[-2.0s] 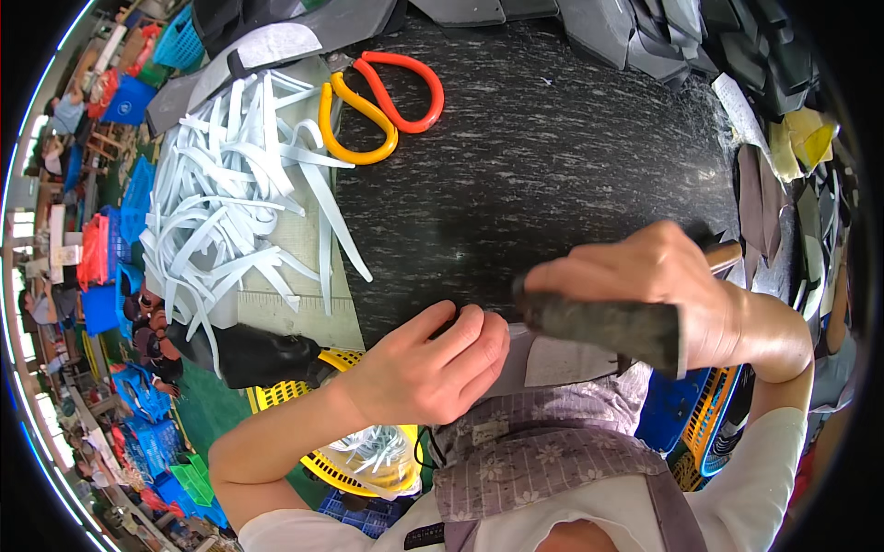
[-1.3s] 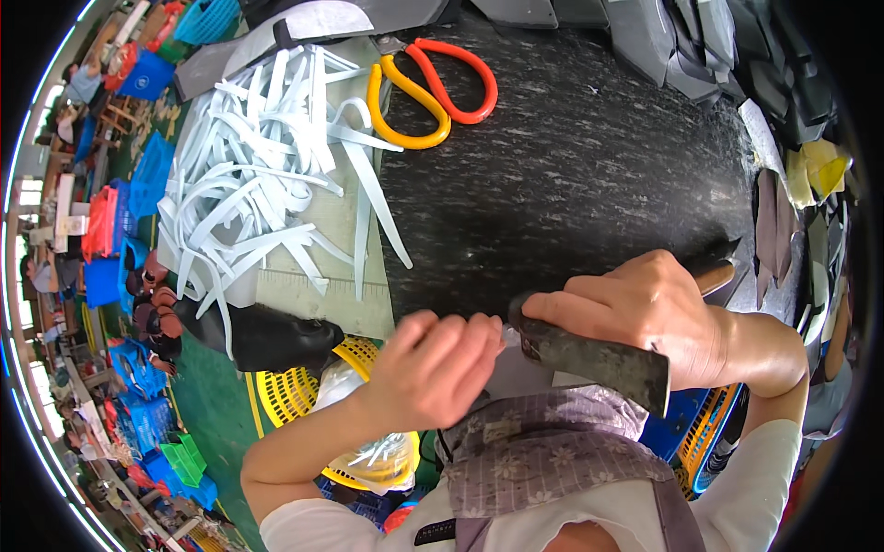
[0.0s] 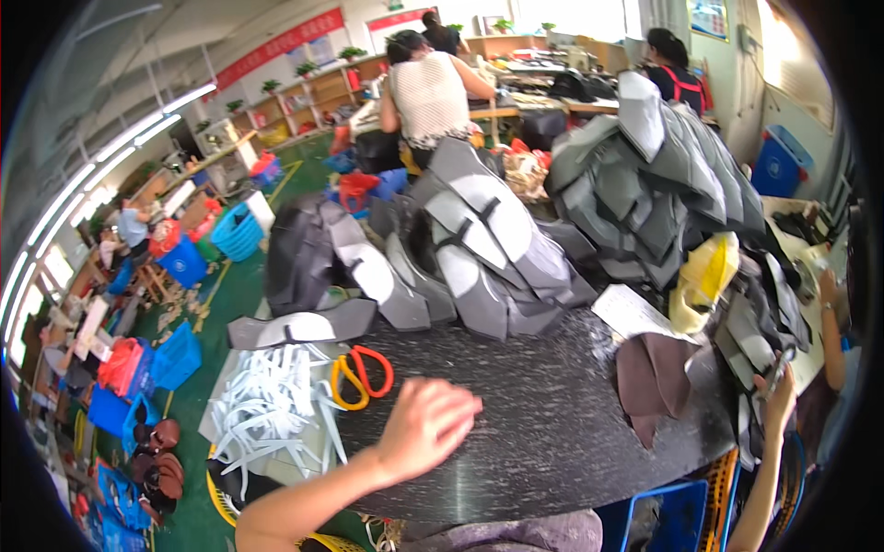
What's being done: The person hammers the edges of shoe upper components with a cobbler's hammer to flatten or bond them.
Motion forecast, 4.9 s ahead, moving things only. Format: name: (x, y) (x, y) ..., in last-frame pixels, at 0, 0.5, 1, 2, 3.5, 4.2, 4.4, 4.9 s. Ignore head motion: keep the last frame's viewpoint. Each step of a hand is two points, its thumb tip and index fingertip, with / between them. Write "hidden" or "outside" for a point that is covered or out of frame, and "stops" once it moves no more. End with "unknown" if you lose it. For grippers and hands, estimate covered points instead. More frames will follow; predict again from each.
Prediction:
cobbler's hammer with wooden handle: (776, 373) (606, 296) (560, 239) (526, 340) (596, 503) (585, 509) (567, 522) (623, 458)
grey shoe upper with white patch: (495, 214) (486, 223) (454, 416) (388, 494) (483, 517) (477, 521) (473, 523) (517, 493)
grey shoe upper with white patch: hidden hidden (480, 217) (466, 341) (488, 369) stops
left hand: (467, 418)/(474, 407) (497, 236)/(514, 197) (456, 466)/(483, 432) (293, 547)/(347, 482) (509, 512)/(528, 493) (495, 516)/(512, 499) (489, 519)/(505, 508) (520, 487)/(531, 474)
right hand: (763, 380)/(780, 356) (601, 298)/(600, 294) (548, 231)/(543, 228) (529, 353)/(516, 335) (572, 508)/(568, 477) (570, 503)/(556, 480) (558, 509)/(543, 487) (584, 464)/(580, 431)

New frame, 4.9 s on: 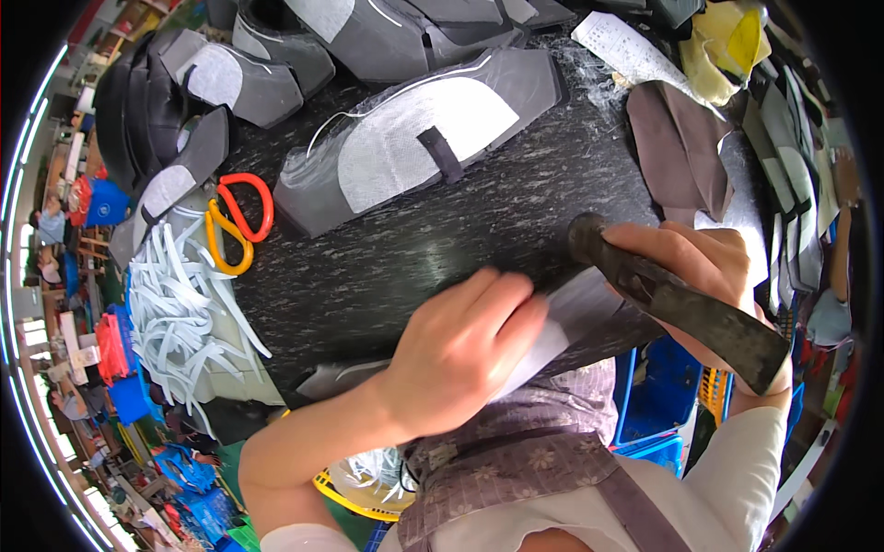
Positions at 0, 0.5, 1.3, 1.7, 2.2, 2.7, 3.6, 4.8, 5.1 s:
cobbler's hammer with wooden handle: (677, 301) (642, 321) (594, 355) (551, 362) (504, 388) (461, 394) (416, 378) (813, 264) (700, 365)
grey shoe upper with white patch: (511, 348) (524, 340) (494, 365) (467, 379) (424, 392) (409, 402) (402, 403) (800, 197) (799, 180)
grey shoe upper with white patch: (421, 138) (421, 138) (421, 138) (421, 138) (421, 138) (421, 138) (421, 138) (521, 287) (455, 342)
left hand: (513, 331)/(527, 310) (501, 343)/(516, 310) (465, 358)/(481, 325) (455, 366)/(451, 341) (416, 378)/(413, 361) (386, 382)/(382, 358) (357, 395)/(354, 365) (424, 355)/(490, 239) (447, 383)/(470, 312)
right hand: (611, 297)/(605, 240) (595, 308)/(565, 258) (556, 334)/(522, 298) (523, 336)/(491, 307) (479, 366)/(473, 348) (441, 364)/(426, 348) (387, 361)/(376, 347) (808, 241)/(821, 228) (655, 342)/(654, 299)

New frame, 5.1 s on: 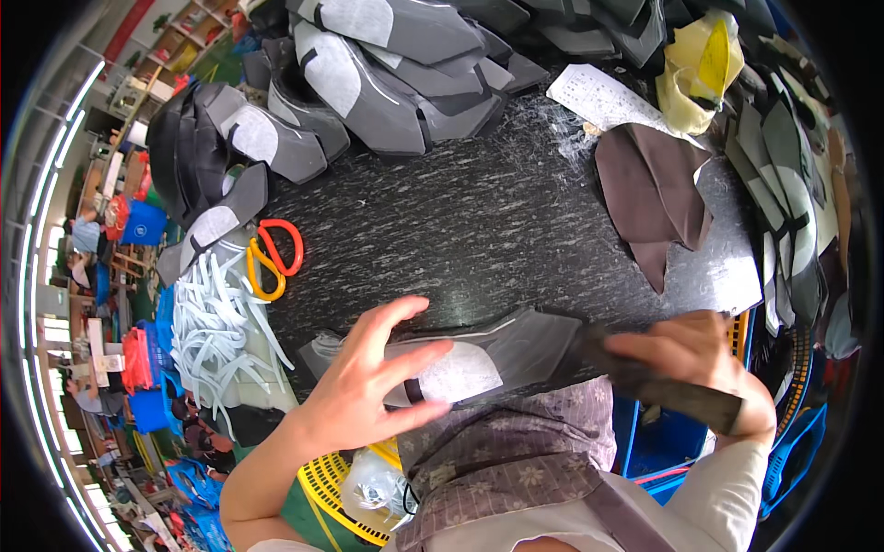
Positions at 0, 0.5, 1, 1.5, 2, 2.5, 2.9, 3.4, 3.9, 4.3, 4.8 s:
cobbler's hammer with wooden handle: (670, 391) (617, 405) (629, 334) (608, 352) (576, 370) (620, 334) (621, 342) (583, 353) (526, 364) (484, 399) (446, 392)
grey shoe upper with white patch: (449, 367) (476, 358) (472, 350) (461, 363) (458, 371) (495, 360) (504, 358) (483, 368) (451, 377) (413, 385) (383, 394)
left hand: (437, 399)/(455, 339) (529, 319)/(545, 296) (521, 339)/(541, 321) (506, 357)/(532, 336) (491, 362)/(495, 343) (500, 349)/(504, 331) (485, 356)/(495, 333) (467, 363)/(471, 343) (443, 377)/(442, 354) (411, 386)/(414, 363) (375, 392)/(386, 366)
right hand: (628, 370)/(619, 330) (595, 388)/(573, 350) (602, 330)/(591, 283) (583, 334)/(567, 298) (561, 346)/(544, 315) (563, 332)/(548, 290) (572, 339)/(549, 284) (546, 345)/(508, 307) (495, 356)/(459, 323) (467, 372)/(451, 354) (430, 375)/(417, 358)

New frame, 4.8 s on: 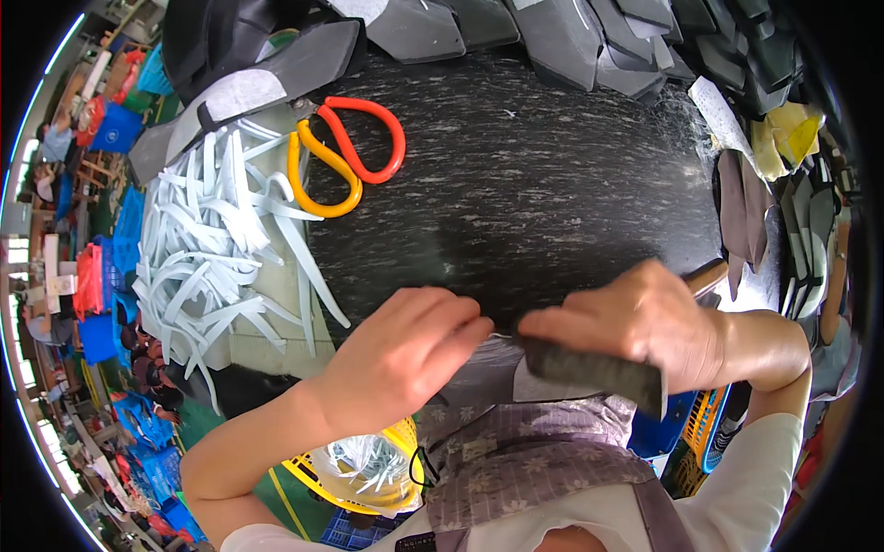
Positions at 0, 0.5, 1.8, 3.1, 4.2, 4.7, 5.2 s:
cobbler's hammer with wooden handle: (594, 370) (580, 362) (819, 285) (694, 362) (694, 332) (661, 362) (734, 288)
grey shoe upper with white patch: (536, 375) (529, 374) (806, 217) (809, 259) stops
grey shoe upper with white patch: (394, 19) (394, 19) (394, 19) (556, 351) (536, 365) (525, 375) (579, 343)
left hand: (458, 364)/(489, 332) (447, 353)/(458, 324) (550, 288)/(557, 274) (564, 349)/(578, 281) (579, 343)/(600, 320) (560, 354)/(580, 332) (592, 323)/(615, 303)
right hand: (565, 347)/(559, 326) (548, 350)/(508, 317) (811, 298)/(825, 278) (668, 364)/(661, 320) (665, 324)/(653, 280) (645, 333)/(633, 308) (679, 286)/(685, 252)

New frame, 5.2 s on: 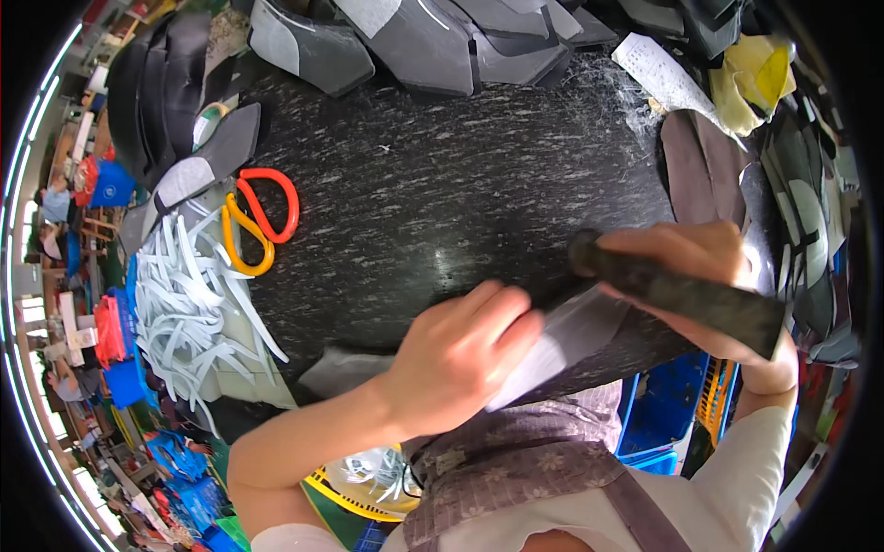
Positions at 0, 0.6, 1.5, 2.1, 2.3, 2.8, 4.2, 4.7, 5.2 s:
cobbler's hammer with wooden handle: (680, 293) (631, 332) (568, 352) (502, 392) (488, 393) (474, 371) (470, 379) (816, 282) (766, 256)
grey shoe upper with white patch: (504, 362) (527, 356) (486, 374) (443, 391) (444, 390) (441, 392) (427, 391) (811, 186) (809, 212)
left hand: (515, 341)/(535, 319) (520, 331)/(524, 305) (438, 362)/(442, 335) (426, 374)/(423, 353) (409, 378)/(407, 359) (385, 375)/(381, 356) (362, 387)/(364, 373) (429, 326)/(436, 321) (297, 73)/(316, 49)
right hand: (606, 297)/(604, 257) (598, 326)/(568, 281) (540, 337)/(526, 318) (485, 369)/(481, 351) (471, 367)/(464, 347) (447, 346)/(430, 329) (465, 373)/(457, 339) (812, 250)/(829, 246) (761, 256)/(765, 246)

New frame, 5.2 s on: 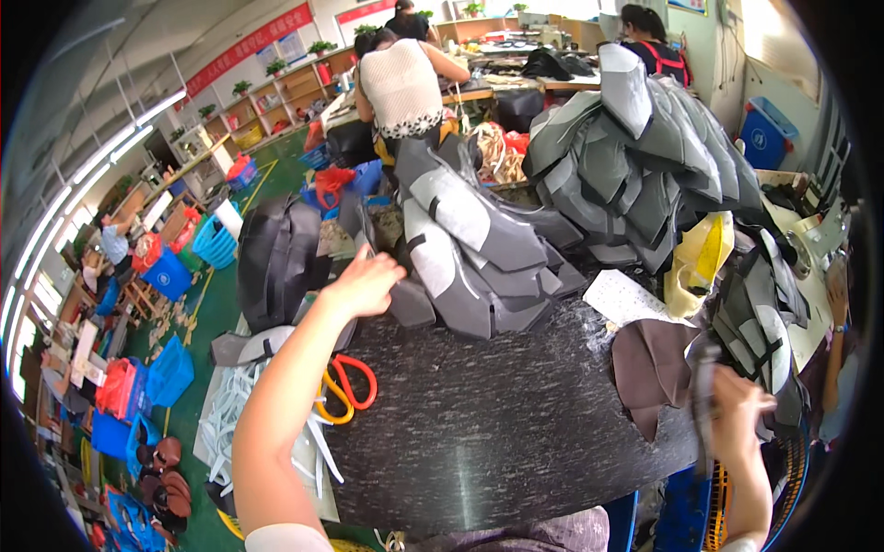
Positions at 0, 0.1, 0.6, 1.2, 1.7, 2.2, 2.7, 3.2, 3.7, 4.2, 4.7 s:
cobbler's hammer with wooden handle: (710, 397) (636, 396) (512, 277) (586, 494) (578, 470) (560, 487) (551, 485) (596, 461) (571, 476) (568, 469) (547, 472)
grey shoe upper with white patch: (384, 276) (379, 282) (474, 551) (469, 503) (471, 499) (459, 502) (464, 507) (507, 482) (504, 486) (496, 491) (480, 495)
left hand: (381, 293)/(395, 278) (376, 298)/(393, 282) outside/(481, 536) (512, 473)/(516, 455) (491, 480)/(505, 459) (491, 496)/(502, 474) (466, 502)/(473, 485) (513, 466)/(518, 450) (490, 494)/(509, 464) (480, 494)/(490, 474) (465, 501)/(465, 477)
right hand: (707, 399)/(707, 391) (609, 398)/(616, 382) (472, 274)/(477, 264) (563, 497)/(549, 474) (553, 471)/(537, 442) (542, 475)/(528, 455) (529, 488)/(526, 467) (564, 465)/(555, 433) (549, 475)/(533, 450) (540, 463)/(524, 441) (518, 470)/(500, 446)

